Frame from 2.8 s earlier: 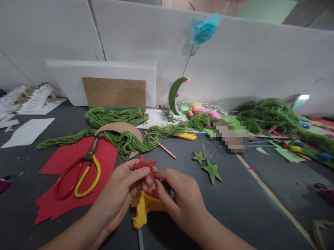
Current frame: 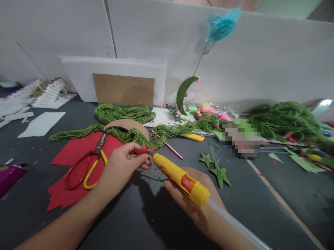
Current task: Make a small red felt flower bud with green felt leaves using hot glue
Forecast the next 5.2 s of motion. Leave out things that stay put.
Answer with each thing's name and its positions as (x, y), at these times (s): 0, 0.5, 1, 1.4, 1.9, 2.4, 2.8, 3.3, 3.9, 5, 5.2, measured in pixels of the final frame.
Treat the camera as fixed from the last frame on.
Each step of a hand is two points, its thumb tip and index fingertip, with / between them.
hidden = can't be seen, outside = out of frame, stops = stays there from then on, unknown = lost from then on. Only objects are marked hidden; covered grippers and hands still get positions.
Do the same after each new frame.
yellow hot glue gun: (181, 179) (172, 187) (142, 183) (169, 191) stops
red star cutout partly wrapped in green yarn: (143, 150) (131, 140) (144, 136) (156, 157) (153, 157) (157, 162) (161, 170) (164, 172) (163, 174) (165, 180) (164, 175)
loose green yarn strand: (156, 178) (145, 159) (194, 188) (171, 167) (165, 165) (163, 171) (168, 174) (173, 180) (177, 175) (178, 177) (172, 175)
left hand: (151, 154)/(149, 153) (139, 141)/(135, 141) (154, 140)/(150, 140) (163, 161)/(161, 160) (159, 159)/(156, 157) (164, 163)/(158, 164) (167, 175)/(163, 174) (170, 180)/(167, 182) (170, 182)/(166, 178) (170, 174)/(166, 175) (168, 170)/(163, 172)
right hand: (167, 181)/(176, 191) (161, 192)/(173, 194) (149, 193)/(150, 183) (170, 175)/(165, 154) (167, 168)/(165, 164) (168, 174)/(164, 177) (173, 176)/(171, 182) (174, 175)/(173, 179) (174, 177)/(173, 182) (180, 190)/(170, 182) (177, 186)/(170, 176)

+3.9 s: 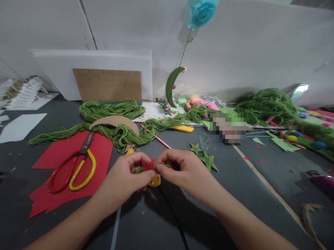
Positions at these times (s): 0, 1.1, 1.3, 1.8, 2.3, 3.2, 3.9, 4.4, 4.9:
loose green yarn strand: (163, 165) (161, 167) (156, 165) (152, 165) (166, 169) (158, 169) (164, 166) (165, 169) (162, 171)
left hand: (156, 172)/(152, 170) (154, 165)/(150, 167) (152, 161)/(147, 164) (149, 160)/(145, 161) (152, 166)/(148, 168) (157, 171)/(152, 168) (157, 168)/(152, 168) (153, 174)/(152, 175) (156, 167)/(153, 167)
right hand: (159, 167)/(159, 172) (163, 179)/(154, 173) (161, 176)/(154, 167) (156, 169)/(154, 171) (158, 165)/(157, 167) (161, 165)/(162, 171) (158, 165)/(158, 170) (158, 171)/(157, 177) (159, 158)/(162, 165)

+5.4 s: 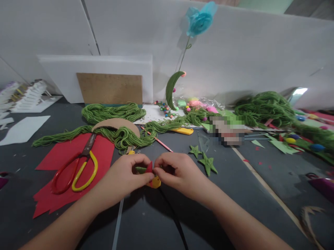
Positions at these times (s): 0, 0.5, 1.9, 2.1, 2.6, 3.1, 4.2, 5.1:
yellow hot glue gun: (154, 183) (154, 183) (159, 166) (170, 155) (169, 156) (169, 156) (140, 184) (146, 192)
red star cutout partly wrapped in green yarn: (148, 169) (146, 166) (122, 137) (130, 144) (130, 145) (130, 145) (122, 137) (140, 155)
loose green yarn strand: (162, 169) (161, 169) (131, 157) (154, 168) (153, 167) (154, 167) (143, 161) (156, 166)
left hand: (154, 175)/(152, 176) (154, 170)/(152, 172) (131, 139)/(129, 140) (139, 146)/(138, 146) (139, 147)/(139, 148) (139, 147)/(138, 147) (131, 138)/(130, 139) (150, 157)/(146, 161)
right hand: (157, 169)/(156, 174) (155, 165)/(155, 169) (152, 175)/(154, 175) (161, 158)/(155, 158) (157, 161)/(155, 162) (156, 161)/(156, 165) (148, 194)/(147, 185) (153, 166)/(150, 166)

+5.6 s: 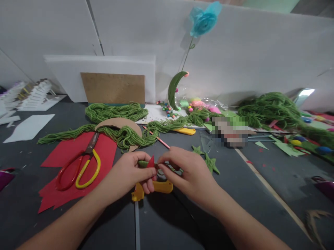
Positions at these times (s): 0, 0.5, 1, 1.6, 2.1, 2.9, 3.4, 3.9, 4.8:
red star cutout partly wrapped in green yarn: (150, 164) (153, 169) (154, 172) (154, 172) (155, 175) (154, 168) (156, 172) (156, 168) (151, 161)
loose green yarn strand: (168, 167) (166, 174) (166, 170) (165, 173) (169, 168) (168, 176) (168, 179) (167, 177) (165, 166)
left hand: (162, 172)/(155, 172) (164, 177)/(157, 175) (163, 183)/(156, 180) (163, 183)/(156, 179) (163, 185)/(157, 179) (160, 174)/(156, 173) (161, 180)/(155, 179) (161, 177)/(159, 174) (159, 169)/(157, 169)
right hand: (161, 165)/(159, 169) (163, 164)/(162, 168) (164, 170)/(165, 176) (166, 171)/(165, 176) (168, 174)/(167, 178) (161, 165)/(162, 169) (162, 172)/(162, 174) (164, 170)/(165, 173) (161, 171)/(162, 173)

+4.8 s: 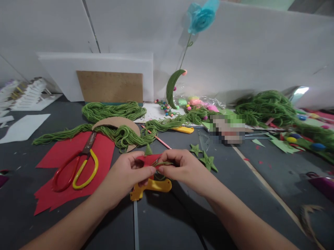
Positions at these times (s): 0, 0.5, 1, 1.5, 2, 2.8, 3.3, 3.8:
red star cutout partly wrapped in green yarn: (149, 160) (149, 161) (149, 163) (150, 165) (154, 167) (146, 160) (148, 166) (148, 164)
loose green yarn strand: (163, 165) (163, 166) (163, 175) (162, 175) (166, 169) (153, 163) (160, 175) (159, 175)
left hand: (157, 168)/(156, 168) (157, 171)/(155, 169) (157, 173)/(154, 169) (159, 174)/(154, 173) (154, 162)/(151, 171) (156, 163)/(148, 165) (156, 173)/(151, 171) (158, 171)/(154, 171)

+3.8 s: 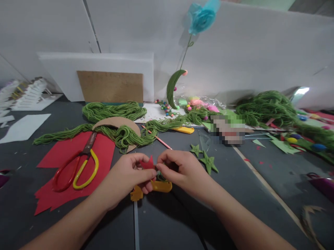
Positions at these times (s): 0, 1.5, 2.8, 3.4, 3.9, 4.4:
yellow hot glue gun: (145, 190) (142, 187) (176, 169) (175, 169) (175, 168) (179, 162)
red star cutout partly wrapped in green yarn: (148, 165) (118, 134) (133, 154) stops
loose green yarn strand: (160, 175) (149, 159) (159, 153) (158, 153) (157, 153) (153, 159)
left hand: (159, 171)/(154, 171) (130, 134)/(126, 134) (143, 158)/(140, 158) stops
right hand: (159, 165)/(160, 171) (159, 193)/(144, 181) (165, 176)/(162, 176) (164, 175)/(160, 173) (164, 176)/(163, 174) (169, 171)/(168, 169)

